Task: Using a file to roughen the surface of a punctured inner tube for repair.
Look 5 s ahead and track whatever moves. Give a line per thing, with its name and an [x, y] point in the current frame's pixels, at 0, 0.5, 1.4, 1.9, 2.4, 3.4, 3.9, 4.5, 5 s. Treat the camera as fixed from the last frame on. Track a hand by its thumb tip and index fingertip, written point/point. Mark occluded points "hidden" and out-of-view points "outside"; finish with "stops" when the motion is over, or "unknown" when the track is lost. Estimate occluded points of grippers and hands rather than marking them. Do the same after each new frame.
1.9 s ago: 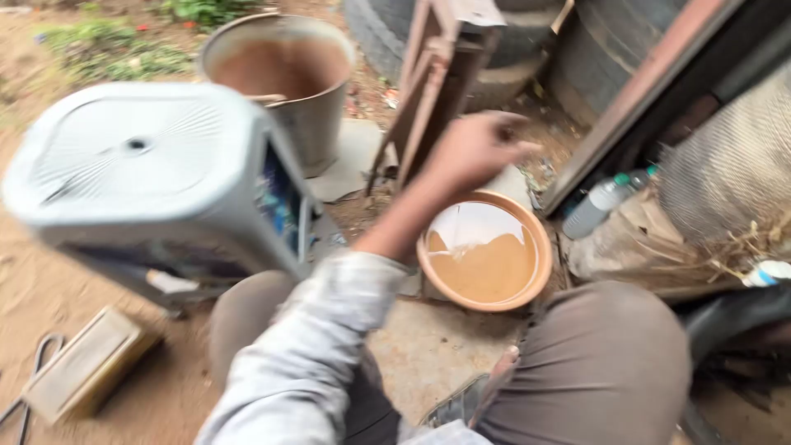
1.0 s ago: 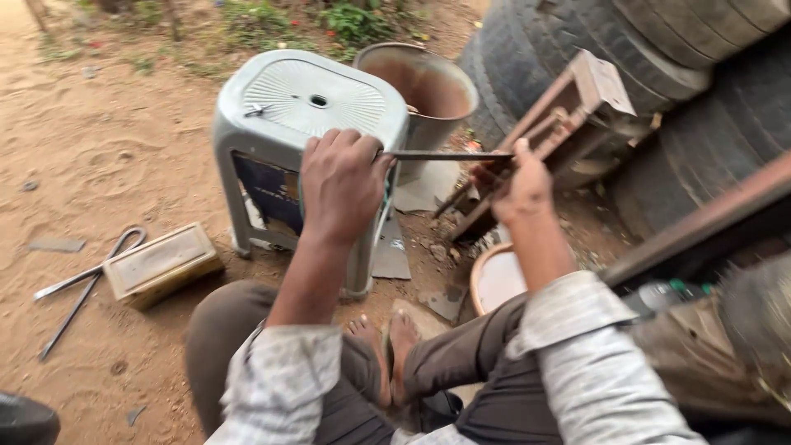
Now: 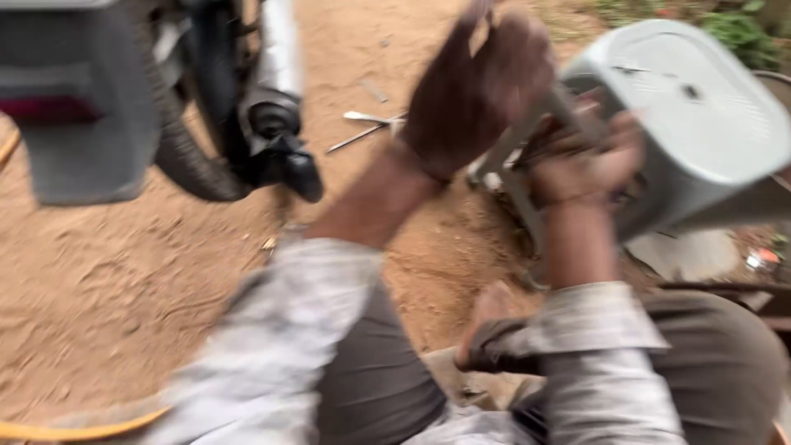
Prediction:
long metal file: [562, 105] [323, 169] [375, 251] [370, 227] [364, 199] [428, 134] [423, 126] [428, 137] [428, 137]
black rubber inner tube: [282, 167] [282, 167] [282, 167] [282, 167] [282, 167] [282, 167] [282, 167] [298, 191] [291, 171]
left hand: [519, 73]/[533, 59] [434, 136]/[443, 130] [370, 272]/[360, 280] unknown
right hand: [649, 109]/[612, 84] [366, 205]/[331, 139] [524, 296]/[524, 298] unknown

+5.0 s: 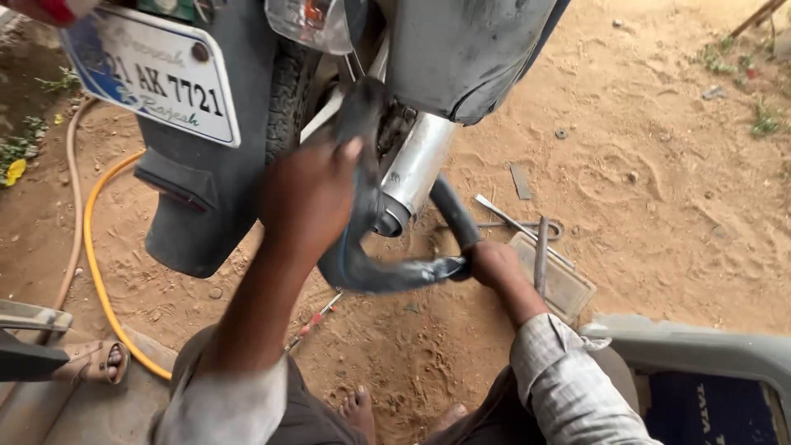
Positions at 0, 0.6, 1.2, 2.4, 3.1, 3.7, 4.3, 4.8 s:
black rubber inner tube: [365, 269] [337, 313] [345, 306] [389, 389] [358, 345] [344, 344] [360, 358] [338, 378]
left hand: [354, 140]/[337, 183] [304, 423]/[303, 444] [396, 419]/[391, 412] [376, 410]/[400, 410] [325, 397]/[345, 388] [306, 381]/[321, 378] [344, 401]/[358, 395] [341, 428]/[350, 419]
right hand: [463, 272]/[469, 270] [388, 263]/[382, 266] [314, 263]/[316, 271] [460, 369]/[467, 372] [444, 352]/[437, 348] [415, 397]/[411, 381] [416, 391]/[409, 373] [290, 342]/[282, 318]

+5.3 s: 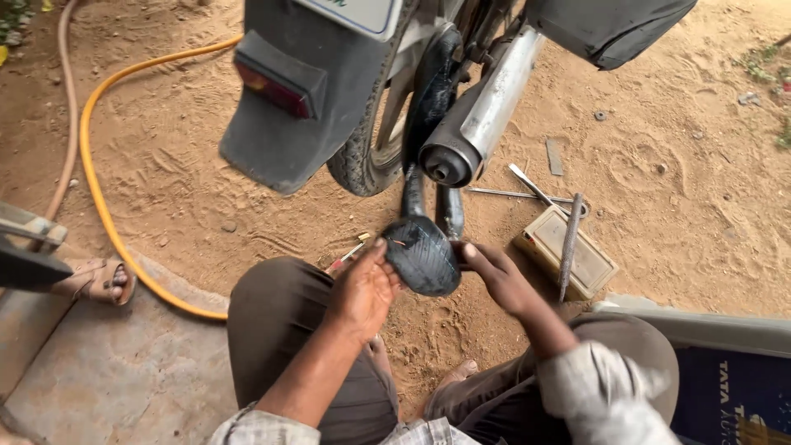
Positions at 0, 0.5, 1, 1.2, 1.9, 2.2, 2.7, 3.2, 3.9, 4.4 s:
black rubber inner tube: [421, 251] [442, 251] [455, 242] [453, 241] [444, 245] [444, 244] [445, 240] [455, 234] [450, 212] [438, 227]
tiny thin wooden stick: [398, 242] [398, 242] [398, 242] [398, 242] [463, 253] [504, 226] hidden hidden hidden hidden
left hand: [379, 239]/[401, 240] [423, 246]/[438, 252] [430, 223]/[454, 224] [432, 227]/[445, 228] [436, 236]/[447, 246] [427, 237]/[436, 253] [425, 227]/[437, 228] [431, 215]/[444, 211] [450, 233]/[465, 229] [442, 239]/[460, 245]
right hand: [468, 248]/[450, 246] [474, 256]/[470, 250] [485, 241]/[478, 236] [485, 242]/[488, 233] [471, 253]/[474, 247] [519, 224]/[523, 225] [544, 265]/[553, 268] [586, 243]/[584, 241] [497, 238]/[465, 185] [474, 203]/[479, 180]

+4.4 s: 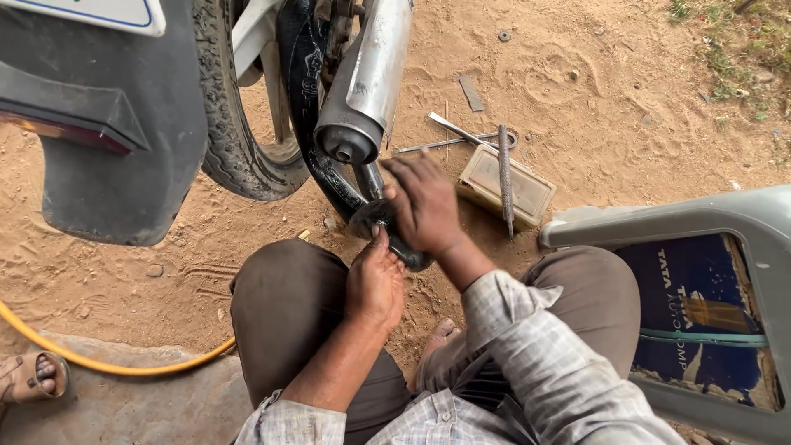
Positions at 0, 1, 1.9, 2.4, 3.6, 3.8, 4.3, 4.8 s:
long metal file: [506, 179] [506, 179] [506, 179] [507, 184] [695, 111] [694, 122] [688, 99] [275, 298]
black rubber inner tube: [368, 216] [391, 229] [392, 227] [367, 231] [437, 224] [441, 235] [430, 261] [366, 285]
left hand: [376, 227]/[397, 227] [362, 229]/[382, 221] [361, 230]/[382, 231] [335, 233]/[357, 219] [469, 234]/[473, 241] [481, 250]/[475, 267] [426, 255]/[444, 279] [345, 293]/[362, 294]
right hand: [385, 186]/[385, 159] [529, 239]/[541, 215] [514, 157]/[516, 157] [510, 228]/[527, 219] [618, 143]/[559, 170] [618, 154]/[553, 175] [583, 169]/[558, 183] [355, 259]/[374, 244]

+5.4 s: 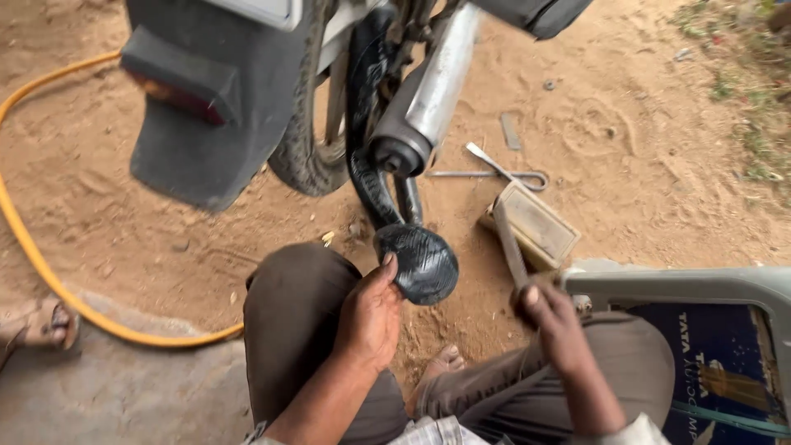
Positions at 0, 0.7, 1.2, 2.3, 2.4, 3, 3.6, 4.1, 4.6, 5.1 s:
long metal file: [510, 250] [457, 259] [456, 281] [446, 246] [462, 306] [470, 300] [448, 267] [455, 290] [462, 297] [461, 296]
black rubber inner tube: [415, 257] [419, 243] [418, 243] [418, 243] [419, 238] [423, 236] [426, 242] stops
left hand: [387, 257]/[411, 250] [427, 289]/[425, 248] [426, 280]/[421, 246] [429, 274]/[428, 248] [424, 272]/[423, 246] [430, 271]/[429, 249] [433, 277]/[433, 254] [424, 281]/[425, 256] stops
right hand: [525, 298]/[517, 307] [490, 310]/[469, 309] [500, 339]/[494, 303] [487, 319]/[479, 287] [499, 371]/[490, 343] [505, 370]/[499, 341] [482, 339]/[478, 307] [494, 361]/[487, 332] [498, 369]/[491, 340] [500, 365]/[495, 333]

